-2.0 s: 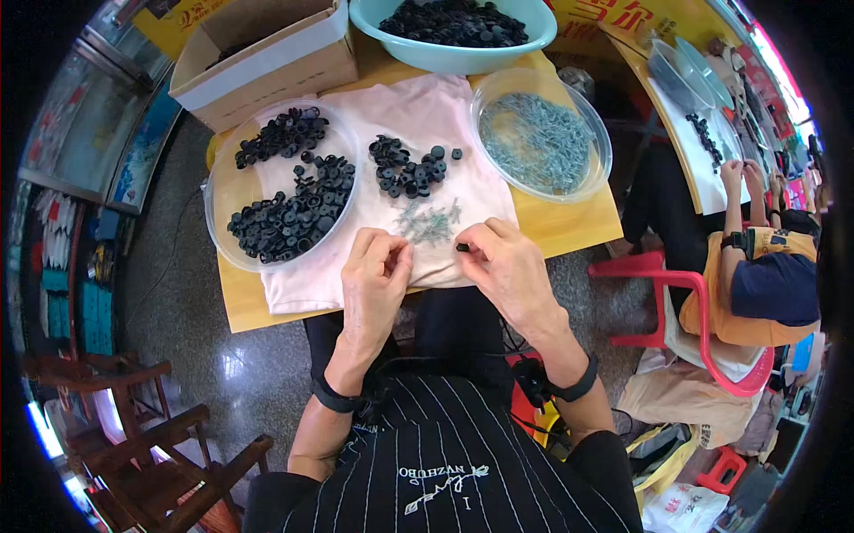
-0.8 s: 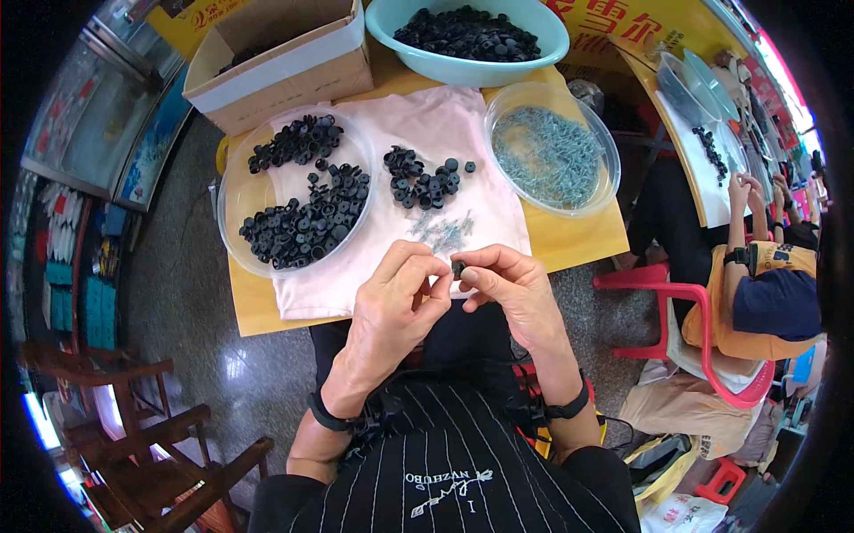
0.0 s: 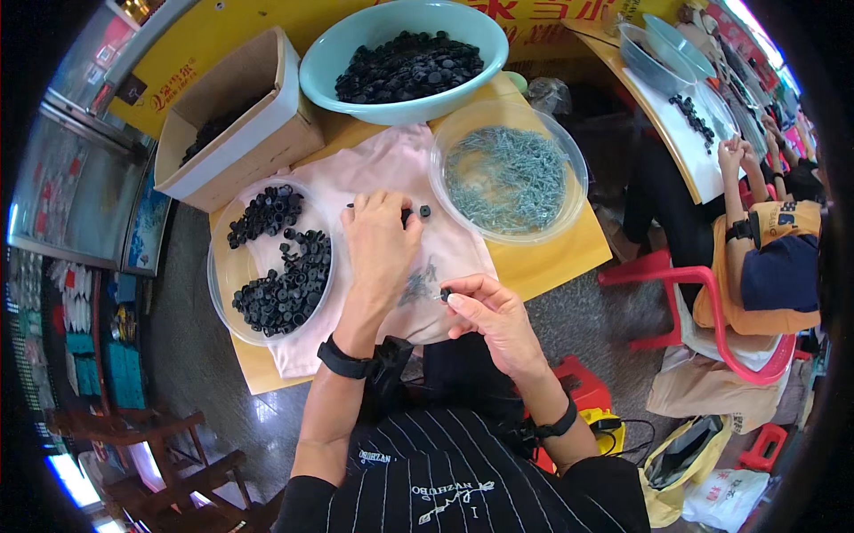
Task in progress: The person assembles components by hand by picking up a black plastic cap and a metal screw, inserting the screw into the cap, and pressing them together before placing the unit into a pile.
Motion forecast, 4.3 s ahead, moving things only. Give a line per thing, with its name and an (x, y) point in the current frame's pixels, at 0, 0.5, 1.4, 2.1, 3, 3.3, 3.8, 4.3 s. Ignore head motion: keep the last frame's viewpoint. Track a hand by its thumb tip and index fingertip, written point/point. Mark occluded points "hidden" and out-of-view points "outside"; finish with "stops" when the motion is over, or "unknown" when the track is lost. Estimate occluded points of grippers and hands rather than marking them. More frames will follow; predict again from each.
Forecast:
black plastic disc: (446, 294) (434, 307) (409, 328) (404, 339) (398, 336) (398, 335) (403, 331) (409, 330)
small metal screw: (421, 315) (425, 311) (399, 333) hidden hidden hidden hidden hidden
black plastic cap: (404, 215) (389, 295) (383, 338) (393, 339) (390, 335) (390, 338) (396, 335) (405, 333)
left hand: (414, 218)/(408, 208) (379, 306)/(379, 279) (378, 350)/(370, 325) (389, 354)/(379, 331) (385, 349)/(375, 327) (387, 348)/(381, 328) (395, 347)/(387, 327) (406, 346)/(397, 332)
right hand: (458, 298)/(447, 287) (448, 315)/(435, 296) (421, 333)/(406, 313) (412, 349)/(408, 326) (409, 349)/(408, 324) (413, 350)/(404, 327) (415, 344)/(408, 320) (418, 344)/(412, 319)

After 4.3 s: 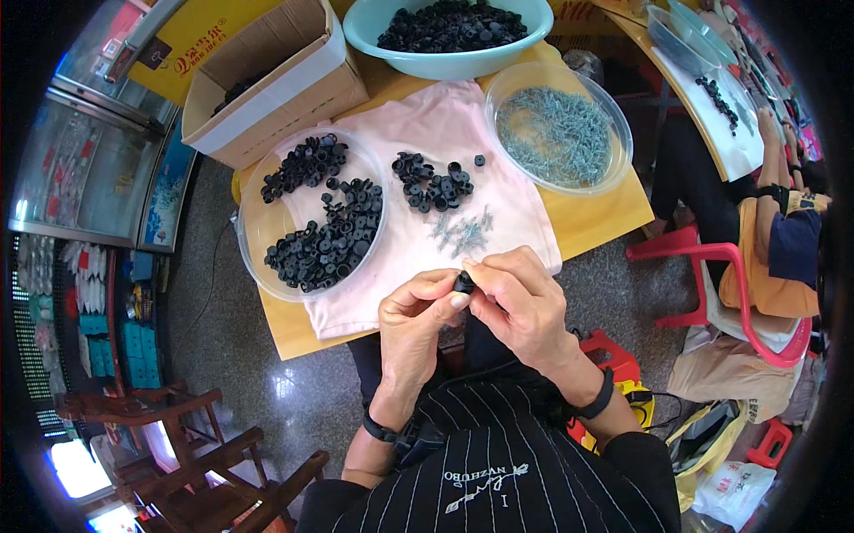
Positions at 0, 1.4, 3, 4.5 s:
black plastic disc: (466, 280) (501, 85) hidden hidden
black plastic cap: (462, 284) (501, 85) hidden hidden
left hand: (461, 298)/(452, 283) (433, 267)/(441, 255) (447, 258)/(442, 253) (445, 273)/(443, 263)
right hand: (473, 297)/(473, 266) (500, 101)/(504, 76) (525, 258)/(515, 246) (467, 255)/(477, 254)

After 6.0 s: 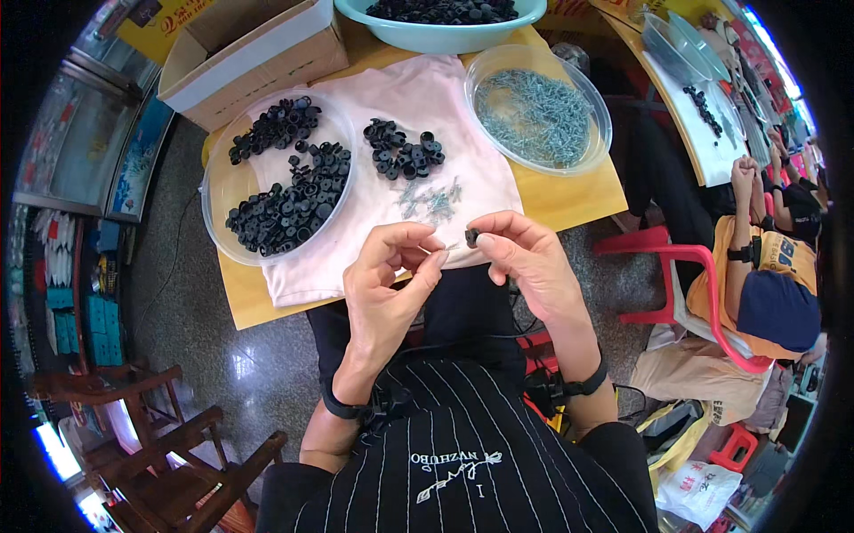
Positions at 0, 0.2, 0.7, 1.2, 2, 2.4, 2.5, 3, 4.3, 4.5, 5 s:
black plastic disc: (471, 239) (469, 237) (455, 243) (467, 227) (473, 220) (486, 225) (478, 235) (418, 294) (426, 260) (419, 248) (419, 245)
small metal screw: (451, 247) (452, 246) (440, 250) (457, 233) (470, 232) (477, 232) (467, 243) (407, 301) (411, 267) (406, 251) hidden
black plastic cap: hidden hidden hidden hidden (420, 135) (428, 215) (420, 239) (397, 292) (387, 272) (395, 255) (409, 250)
left hand: (438, 257)/(426, 229) (441, 256)/(429, 226) (437, 260)/(435, 231) (444, 236)/(437, 203) (427, 141)/(419, 127) (433, 230)/(418, 199) (425, 253)/(411, 221) (402, 310)/(377, 261) (382, 287)/(377, 260) (384, 271)/(386, 242) (402, 266)/(396, 235)
right hand: (481, 245)/(473, 232) (484, 234)/(465, 226) (471, 244)/(456, 234) (484, 228)/(468, 216) (482, 224)/(472, 214) (494, 233)/(486, 216) (489, 242)/(479, 223) (429, 304)/(415, 277) (438, 271)/(428, 244) (432, 264)/(427, 235) (433, 259)/(427, 231)

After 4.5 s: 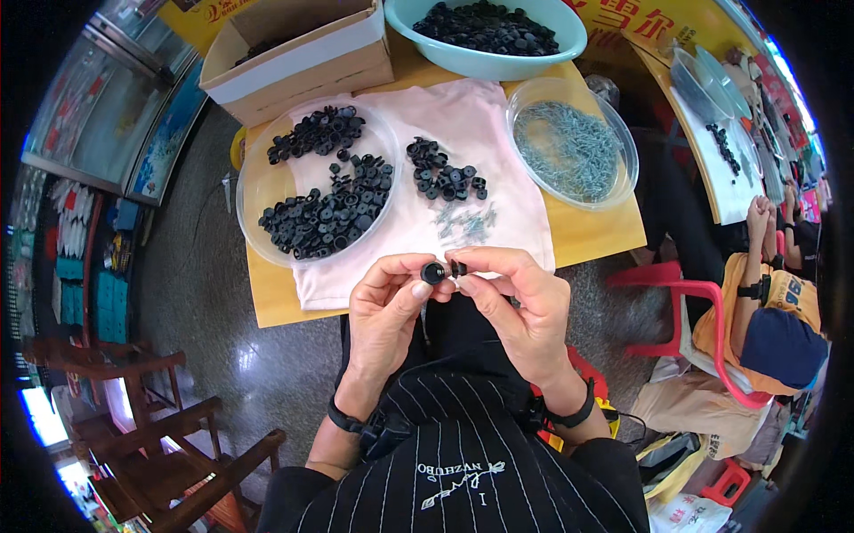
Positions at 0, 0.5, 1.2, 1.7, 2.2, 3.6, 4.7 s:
black plastic cap: (432, 273) (446, 270) (453, 269) (455, 268) (460, 270) (468, 270) (462, 263)
left hand: (421, 287)/(425, 260) (438, 284)/(435, 254) (447, 286)/(445, 258) (450, 284)/(447, 255) (453, 285)/(449, 264) (456, 278)/(460, 262) (447, 268)/(463, 259)

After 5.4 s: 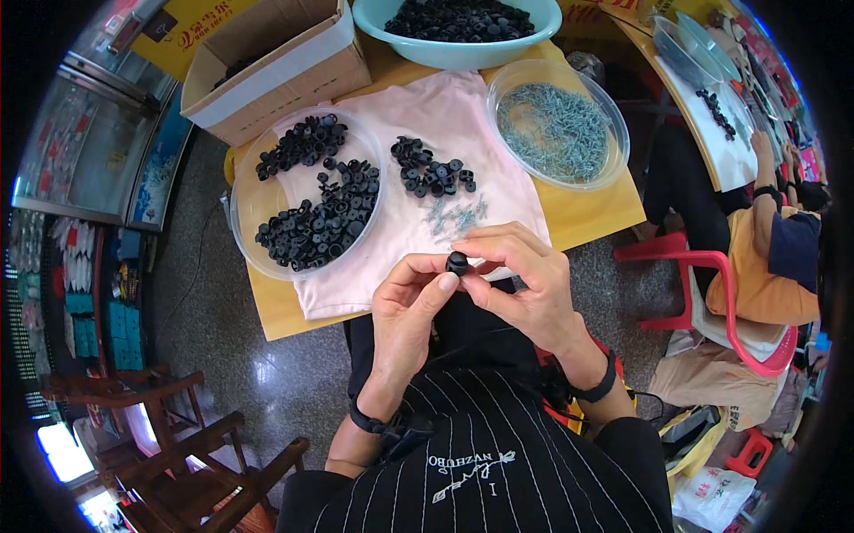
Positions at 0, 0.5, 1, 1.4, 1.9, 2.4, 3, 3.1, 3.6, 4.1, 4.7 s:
black plastic disc: (458, 263) (448, 271) (434, 269) (433, 275) (437, 278) (440, 265) (447, 266) (462, 206) hidden hidden hidden
black plastic cap: (456, 265) (447, 274) (433, 272) (431, 278) (435, 279) (439, 266) (446, 267) (462, 206) hidden hidden hidden
black plastic disc: hidden hidden hidden hidden hidden hidden hidden hidden hidden (455, 164) (496, 231)
left hand: (445, 277)/(451, 263) (448, 292)/(429, 263) (426, 287)/(422, 267) (417, 284)/(435, 274) (415, 284)/(437, 275) (417, 269)/(450, 262) (425, 269)/(454, 259) (416, 261)/(443, 248) (415, 258)/(428, 245) (429, 256)/(434, 240) (456, 257)/(457, 249)
right hand: (468, 279)/(465, 251) (459, 287)/(456, 256) (446, 283)/(445, 254) (442, 287)/(439, 260) (447, 285)/(441, 267) (448, 275)/(445, 247) (459, 271)/(457, 248) (473, 215)/(478, 195) (477, 110)/(478, 99) (463, 170)/(461, 155) (507, 244)/(503, 228)

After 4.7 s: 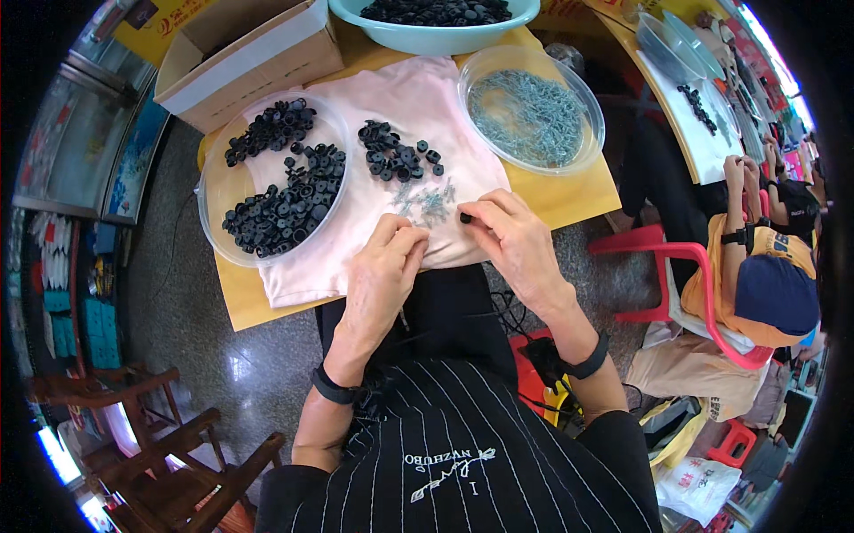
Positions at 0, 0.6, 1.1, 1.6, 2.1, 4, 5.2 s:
black plastic disc: (466, 217) (452, 237) (431, 252) (425, 253) (424, 257) (440, 240) (426, 251)
small metal screw: hidden (438, 250) (420, 246) (413, 257) hidden (430, 244) hidden
black plastic cap: hidden hidden hidden hidden hidden (417, 233) (412, 256)
left hand: (424, 244)/(425, 235) (419, 249)/(420, 235) (411, 251)/(408, 243) (407, 260)/(402, 251) (411, 263)/(405, 252) (411, 248)/(406, 226) (406, 270)/(399, 241)
right hand: (476, 230)/(473, 214) (455, 251)/(453, 230) (438, 264)/(427, 241) (434, 263)/(420, 241) (432, 266)/(418, 243) (459, 242)/(441, 225) (437, 264)/(433, 236)

